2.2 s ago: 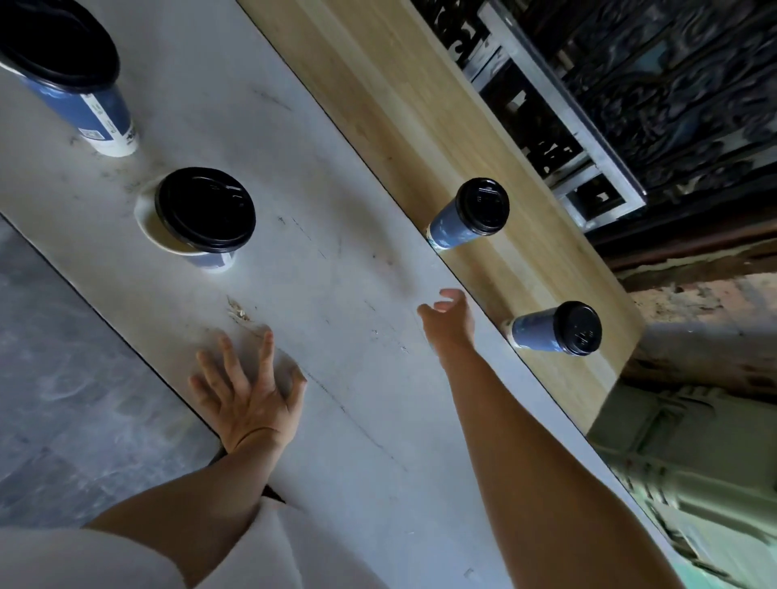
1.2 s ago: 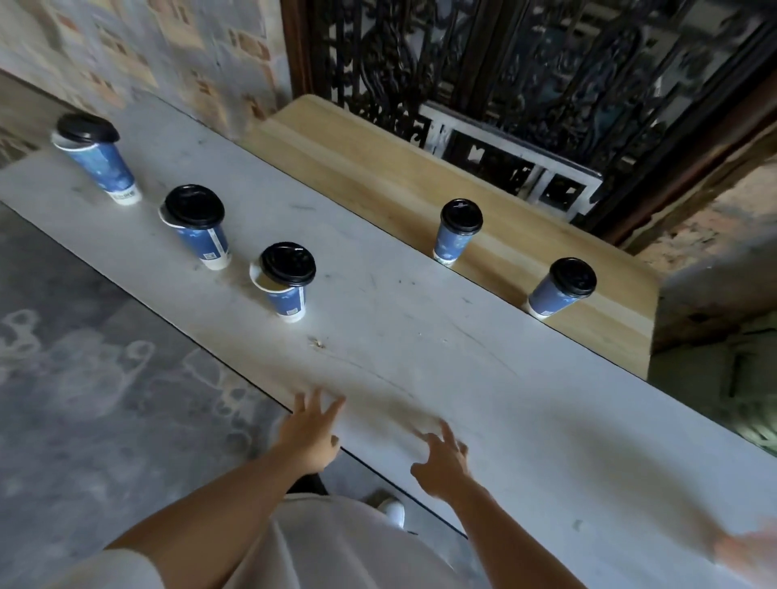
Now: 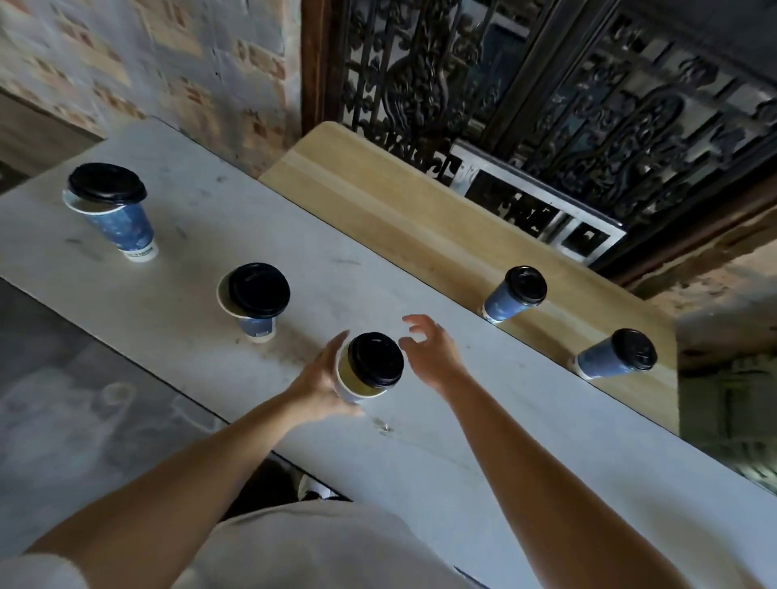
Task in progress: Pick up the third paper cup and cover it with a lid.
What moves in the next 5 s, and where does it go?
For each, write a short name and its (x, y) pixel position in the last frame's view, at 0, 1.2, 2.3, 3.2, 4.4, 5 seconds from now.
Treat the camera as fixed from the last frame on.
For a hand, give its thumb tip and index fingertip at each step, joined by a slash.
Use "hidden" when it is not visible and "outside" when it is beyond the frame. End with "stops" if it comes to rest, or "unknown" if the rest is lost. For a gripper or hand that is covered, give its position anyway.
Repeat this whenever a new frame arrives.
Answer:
black plastic cup lid: (376, 359) (365, 368) (368, 374) (369, 374) (367, 350) (375, 358)
left hand: (366, 417)/(345, 332) (377, 400)/(369, 357) (345, 345)/(357, 354) (346, 345)/(359, 351) (346, 327)/(352, 320) (346, 336)/(375, 327)
right hand: (402, 336)/(400, 318) (363, 385)/(352, 338) (382, 349)/(382, 341) (397, 360)/(380, 361) (397, 347)/(383, 341) (401, 356)/(391, 337)

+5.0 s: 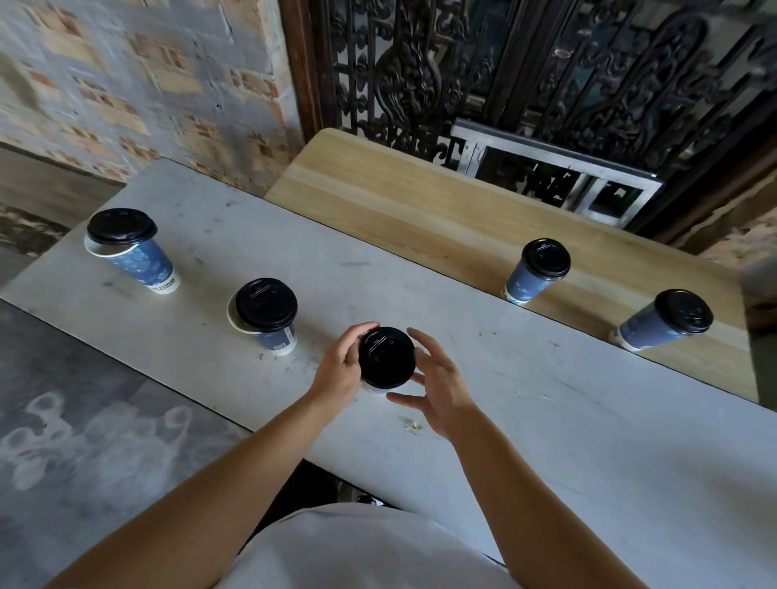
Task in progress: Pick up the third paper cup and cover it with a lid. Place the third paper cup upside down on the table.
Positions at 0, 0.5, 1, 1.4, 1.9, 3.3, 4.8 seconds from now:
blue paper cup: (384, 367) (376, 367) (385, 367) (385, 375) (399, 362) (395, 269) (404, 274)
black plastic cup lid: (387, 357) (377, 352) (386, 356) (387, 363) (407, 337) (368, 296) (388, 304)
left hand: (356, 339)/(382, 326) (347, 355)/(375, 321) (353, 345)/(380, 323) (356, 367)/(368, 358) (344, 401)/(277, 374) (342, 398)/(293, 378) (349, 409)/(303, 383)
right hand: (414, 352)/(402, 334) (407, 345)/(383, 326) (415, 350)/(394, 331) (382, 407)/(389, 350) (383, 389)/(400, 358) (416, 264)/(392, 238) (425, 264)/(396, 242)

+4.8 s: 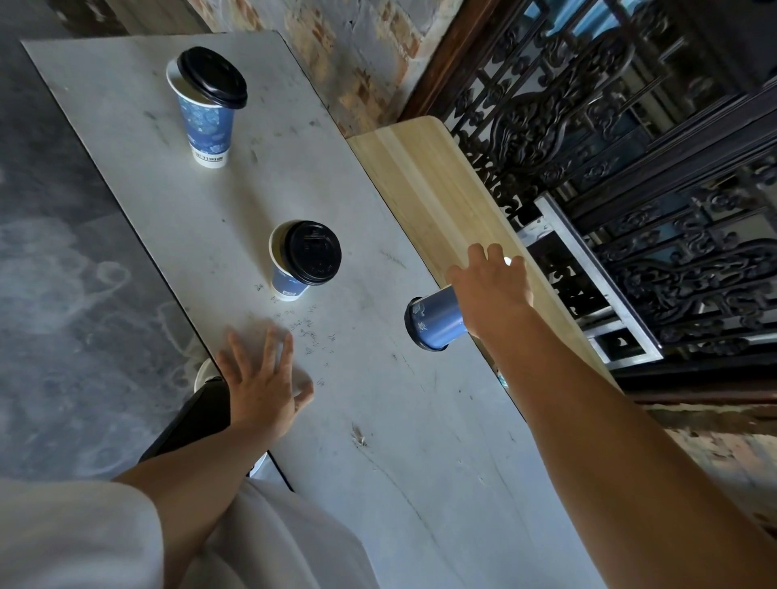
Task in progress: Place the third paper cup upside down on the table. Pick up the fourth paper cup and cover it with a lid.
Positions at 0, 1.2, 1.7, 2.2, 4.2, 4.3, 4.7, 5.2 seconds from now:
blue paper cup: (454, 310) (433, 319) (464, 300) (487, 289) (473, 284) stops
black plastic cup lid: (421, 325) (392, 319) (496, 275) (524, 277) (497, 272) stops
left hand: (312, 388)/(283, 337) (325, 373)/(292, 328) unknown
right hand: (482, 315)/(465, 277) (454, 332)/(452, 295) (436, 308)/(458, 303) (463, 287)/(486, 292) (359, 389)/(381, 358) (351, 400)/(372, 366) (351, 406)/(362, 389) (318, 380)/(333, 379)

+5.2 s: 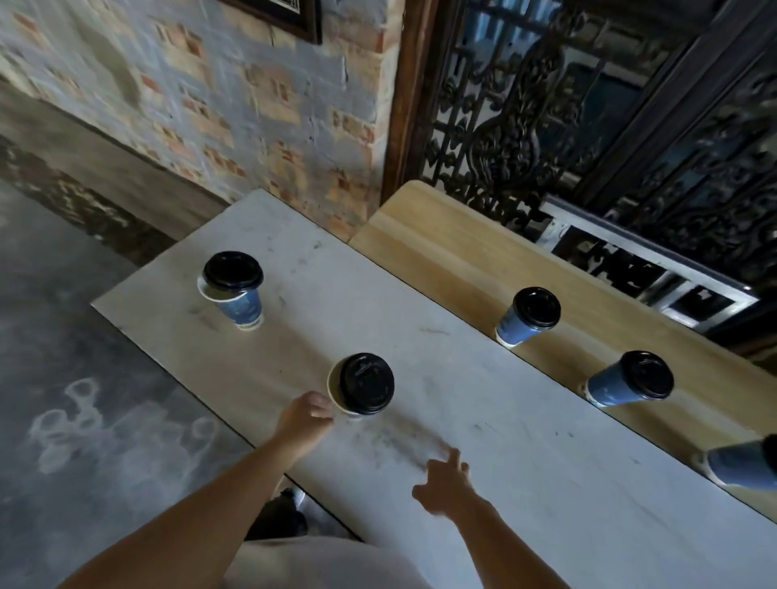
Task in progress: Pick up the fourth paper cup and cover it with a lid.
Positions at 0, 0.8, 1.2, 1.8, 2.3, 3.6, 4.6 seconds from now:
blue paper cup: (352, 392) (355, 391) (356, 387) (357, 390) (353, 394) (358, 394) (364, 382)
left hand: (329, 425)/(330, 414) (357, 424)/(376, 371) (364, 417)/(378, 365) (364, 421)/(375, 367) (363, 422)/(372, 368) (350, 354)/(358, 362) (350, 347)/(363, 353)
right hand: (417, 485)/(430, 475) (351, 388)/(377, 350) (336, 392)/(370, 346) (348, 393)/(361, 342) (348, 402)/(359, 345) (390, 380)/(378, 371) (392, 388)/(385, 377)

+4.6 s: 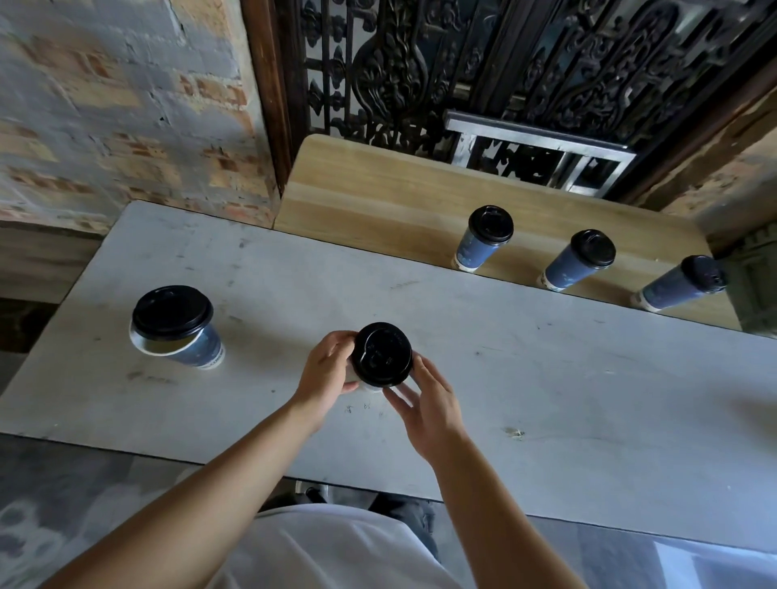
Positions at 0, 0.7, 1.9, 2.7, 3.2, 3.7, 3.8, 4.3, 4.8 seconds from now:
blue paper cup: (378, 364) (380, 368) (381, 366) (382, 356) (382, 348) (385, 347) (386, 348) (370, 357) (437, 406)
black plastic cup lid: (381, 353) (382, 362) (383, 359) (384, 349) (384, 338) (387, 334) (388, 334) (372, 343) (409, 365)
left hand: (349, 336)/(363, 337) (361, 326)/(365, 332) (360, 323)/(360, 343) (359, 315)/(389, 318) (355, 316)/(357, 337) (362, 310)/(386, 303) (361, 310)/(385, 304) (345, 320)/(360, 332) (388, 375)/(406, 384)
right hand: (408, 357)/(396, 350) (412, 351)/(392, 352) (415, 346)/(394, 348) (412, 335)/(401, 321) (416, 330)/(399, 324) (416, 328)/(399, 312) (416, 331)/(399, 312) (390, 348)/(388, 322) (411, 404)/(410, 341)

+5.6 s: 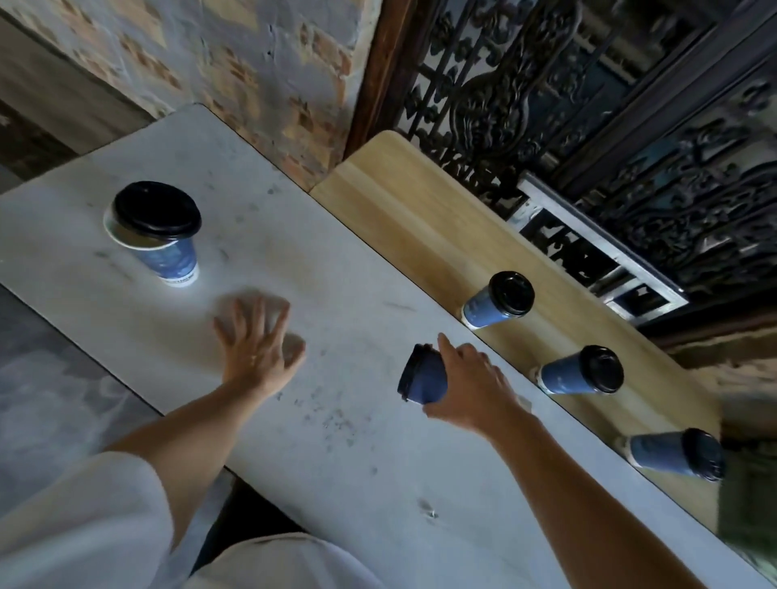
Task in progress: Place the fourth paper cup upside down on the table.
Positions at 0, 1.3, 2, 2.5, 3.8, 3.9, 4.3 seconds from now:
blue paper cup: (464, 386) (473, 253) (493, 252) (498, 255) (458, 298) (450, 301) (398, 312)
black plastic cup lid: (413, 372) (419, 307) (427, 306) (431, 307) (410, 340) (403, 340) (356, 293)
right hand: (426, 404)/(440, 340) (451, 288)/(432, 262) (485, 293)/(457, 263) (468, 288)/(457, 261) (436, 314)/(429, 300) (428, 315)/(423, 301) (365, 322)/(381, 289)

